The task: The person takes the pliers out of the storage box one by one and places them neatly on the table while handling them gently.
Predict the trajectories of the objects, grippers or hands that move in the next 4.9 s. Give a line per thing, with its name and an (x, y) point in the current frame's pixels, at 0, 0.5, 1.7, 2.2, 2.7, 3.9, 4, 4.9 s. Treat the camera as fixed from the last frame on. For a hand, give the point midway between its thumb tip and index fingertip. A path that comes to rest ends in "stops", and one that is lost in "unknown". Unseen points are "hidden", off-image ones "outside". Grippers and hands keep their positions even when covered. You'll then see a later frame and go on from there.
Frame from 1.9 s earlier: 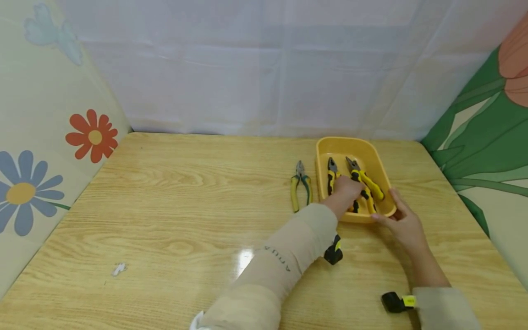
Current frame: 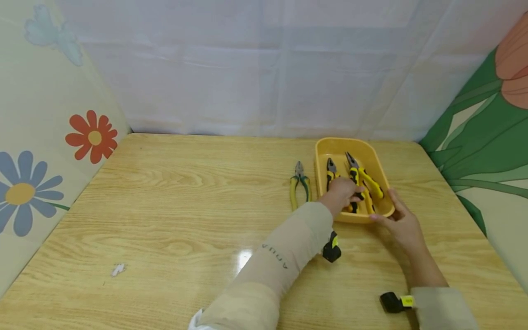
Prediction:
yellow and black needle-nose pliers: (360, 174) (359, 172) (362, 170) (361, 170) (360, 169) (354, 175) (353, 176) (346, 178)
left hand: (363, 185) (361, 183) (366, 183) (366, 183) (365, 185) (354, 189) (353, 190) (346, 192)

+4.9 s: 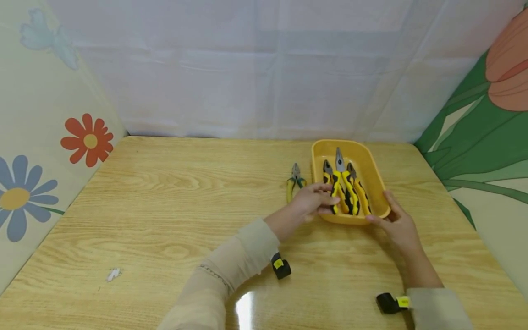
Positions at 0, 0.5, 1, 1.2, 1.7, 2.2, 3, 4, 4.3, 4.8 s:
yellow and black needle-nose pliers: (342, 179) (337, 179) (332, 180) (330, 180) (324, 182) (319, 183) (310, 183) (302, 185) (300, 185) (297, 184)
left hand: (342, 193) (337, 194) (332, 196) (330, 196) (323, 197) (317, 198) (308, 198) (301, 200) (298, 200) (295, 200)

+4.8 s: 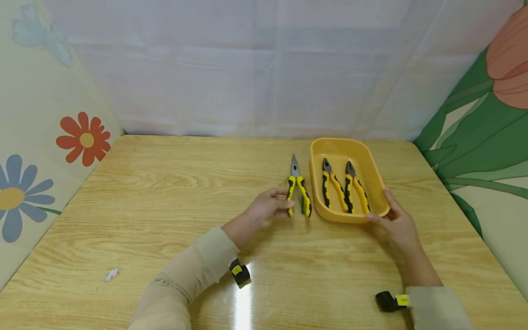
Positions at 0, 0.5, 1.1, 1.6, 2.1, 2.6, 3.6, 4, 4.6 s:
yellow and black needle-nose pliers: (296, 183) (292, 184) (289, 185) (283, 184) (278, 185) (274, 185) (268, 186) stops
left hand: (295, 199) (292, 200) (288, 201) (282, 199) (276, 200) (273, 199) (266, 199) stops

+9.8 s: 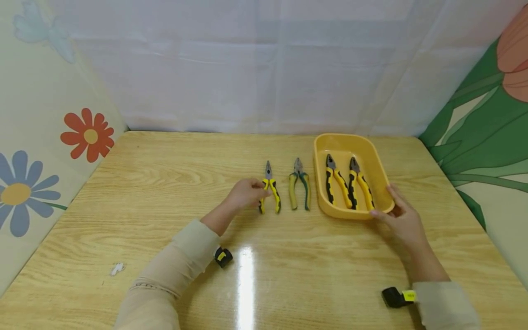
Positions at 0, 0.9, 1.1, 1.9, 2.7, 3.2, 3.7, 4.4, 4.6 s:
left hand: (270, 190) (281, 188) (286, 187) (297, 185) (305, 178) (312, 175) (319, 174) (328, 173) (331, 173)

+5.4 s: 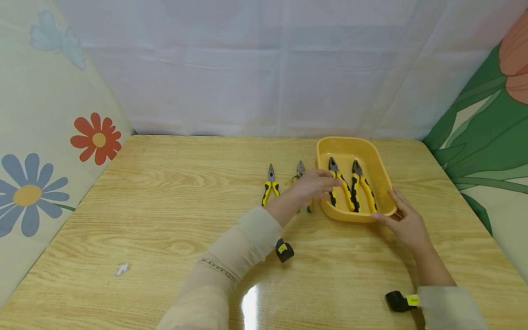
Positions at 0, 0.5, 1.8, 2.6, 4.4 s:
left hand: (342, 178) (345, 178) (349, 178) (353, 182) (358, 194)

